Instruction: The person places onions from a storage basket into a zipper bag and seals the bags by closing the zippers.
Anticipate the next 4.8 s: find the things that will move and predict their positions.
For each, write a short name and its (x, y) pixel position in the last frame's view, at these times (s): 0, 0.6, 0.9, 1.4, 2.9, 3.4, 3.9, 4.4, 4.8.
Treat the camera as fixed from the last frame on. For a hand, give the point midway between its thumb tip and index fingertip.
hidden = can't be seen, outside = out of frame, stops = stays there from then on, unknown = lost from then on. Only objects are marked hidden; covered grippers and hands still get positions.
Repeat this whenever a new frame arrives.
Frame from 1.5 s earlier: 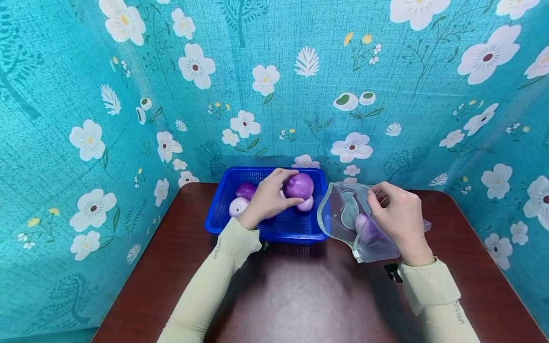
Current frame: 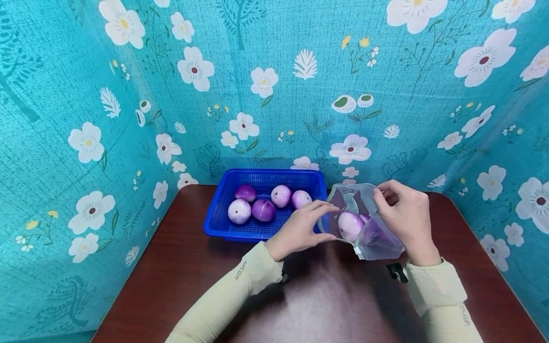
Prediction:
peeled red onion: (280, 195) (280, 195) (280, 195) (280, 195) (283, 195) (284, 185) (306, 186) (338, 216) (349, 225)
left hand: (342, 224) (321, 214) (288, 198) (285, 179) (289, 192) (292, 186) (312, 186) (344, 217) (355, 227)

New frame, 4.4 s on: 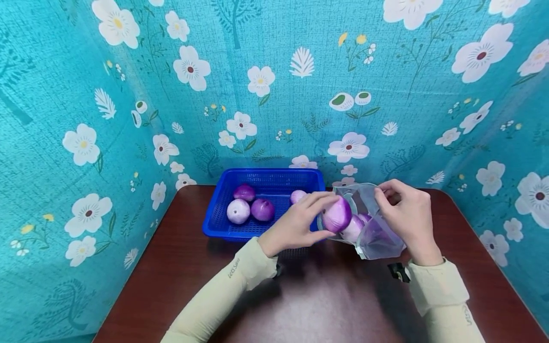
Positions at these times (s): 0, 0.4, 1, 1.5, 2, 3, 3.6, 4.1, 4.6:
clear zipper bag: (369, 222) (369, 222) (370, 222) (371, 219) (373, 221) (375, 210) (380, 203) (376, 203) (369, 209)
peeled red onion: (353, 229) (353, 229) (353, 229) (353, 229) (353, 229) (360, 219) (364, 214) (360, 213) (354, 219)
peeled red onion: (336, 214) (348, 223) (346, 205) (351, 199) (359, 200) (375, 196) (374, 191) (374, 198) (369, 201)
left hand: (343, 216) (354, 226) (354, 209) (352, 207) (354, 208) (330, 205) (331, 195) (328, 195) (324, 203)
right hand: (382, 192) (381, 191) (382, 190) (384, 190) (385, 188) (417, 173) (437, 164) (422, 162) (395, 173)

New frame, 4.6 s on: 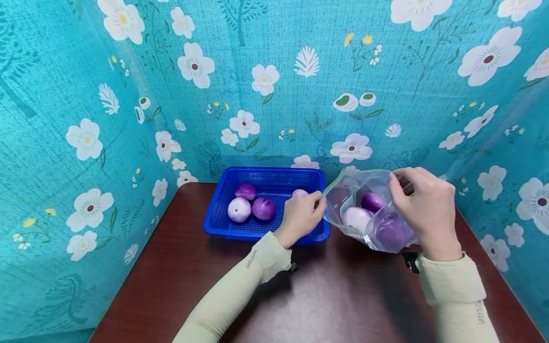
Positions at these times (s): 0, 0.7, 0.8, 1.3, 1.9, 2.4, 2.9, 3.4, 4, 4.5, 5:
clear zipper bag: (371, 211) (361, 221) (361, 222) (359, 226) (359, 225) (358, 226) (359, 226) (359, 226) (360, 227) (366, 229) (367, 228)
peeled red onion: (357, 220) (356, 241) stops
peeled red onion: (372, 203) (366, 214) stops
dark purple onion: (263, 209) (263, 209) (263, 209) (263, 209) (263, 209) (267, 209) (272, 194) (291, 184) (305, 205) (332, 222) (333, 219)
left hand: (326, 203) (323, 217) (320, 216) (271, 192) (275, 204) (275, 212) (280, 193) (299, 185) (312, 208) (339, 223) (341, 222)
right hand: (399, 175) (381, 192) (381, 194) (381, 199) stops

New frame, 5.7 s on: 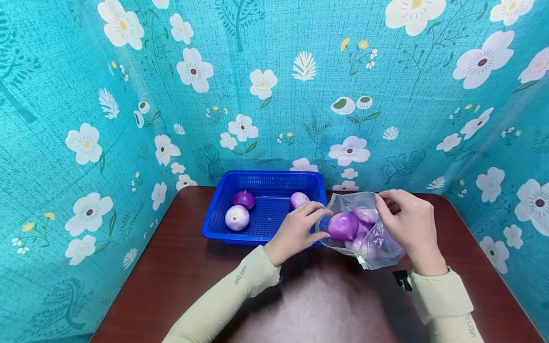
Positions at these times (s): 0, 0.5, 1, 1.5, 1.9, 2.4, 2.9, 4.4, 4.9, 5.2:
pale purple onion: (237, 218) (237, 218) (240, 217) (241, 219) (242, 217) (256, 205) (295, 212) (336, 217) (346, 235) (346, 235)
left hand: (336, 225) (302, 210) (251, 208) (249, 217) (250, 214) (266, 203) (300, 213) (339, 220) (339, 230) (329, 227)

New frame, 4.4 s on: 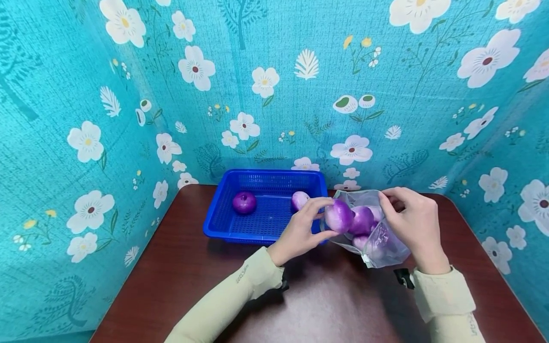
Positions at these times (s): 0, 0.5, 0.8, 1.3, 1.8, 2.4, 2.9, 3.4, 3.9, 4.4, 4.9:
pale purple onion: (338, 216) (350, 237) stops
pale purple onion: (300, 201) (300, 201) (300, 201) (300, 201) (300, 201) (304, 203) (305, 203) (305, 192) (305, 177) (308, 200) (314, 211)
left hand: (341, 219) (341, 229) (331, 227) (306, 187) (305, 179) (311, 198) (312, 201) unknown

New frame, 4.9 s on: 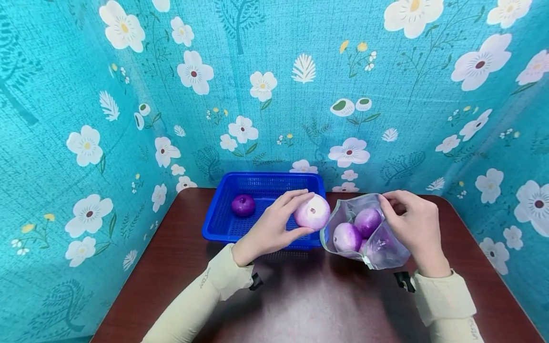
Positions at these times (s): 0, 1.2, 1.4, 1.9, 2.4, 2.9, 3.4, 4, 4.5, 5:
clear zipper bag: (365, 231) (370, 232) (370, 231) (369, 230) (370, 229) (369, 230) (368, 230) (374, 215) (376, 203) (376, 200)
pale purple onion: (347, 238) (347, 238) (347, 238) (347, 238) (347, 238) (347, 238) (347, 238) (352, 220) (355, 210) (354, 208)
pale purple onion: (312, 212) (340, 223) (343, 218) (348, 213) (354, 212) (355, 214) (355, 214) (374, 196) (383, 190) (375, 186)
left hand: (318, 214) (346, 225) (349, 221) (353, 215) (354, 213) (344, 214) (329, 230) (333, 203) (336, 185) (338, 180)
right hand: (387, 200) (385, 199) (384, 199) (385, 199) (385, 198) (386, 198) (385, 198) (414, 184) (431, 172) (431, 167)

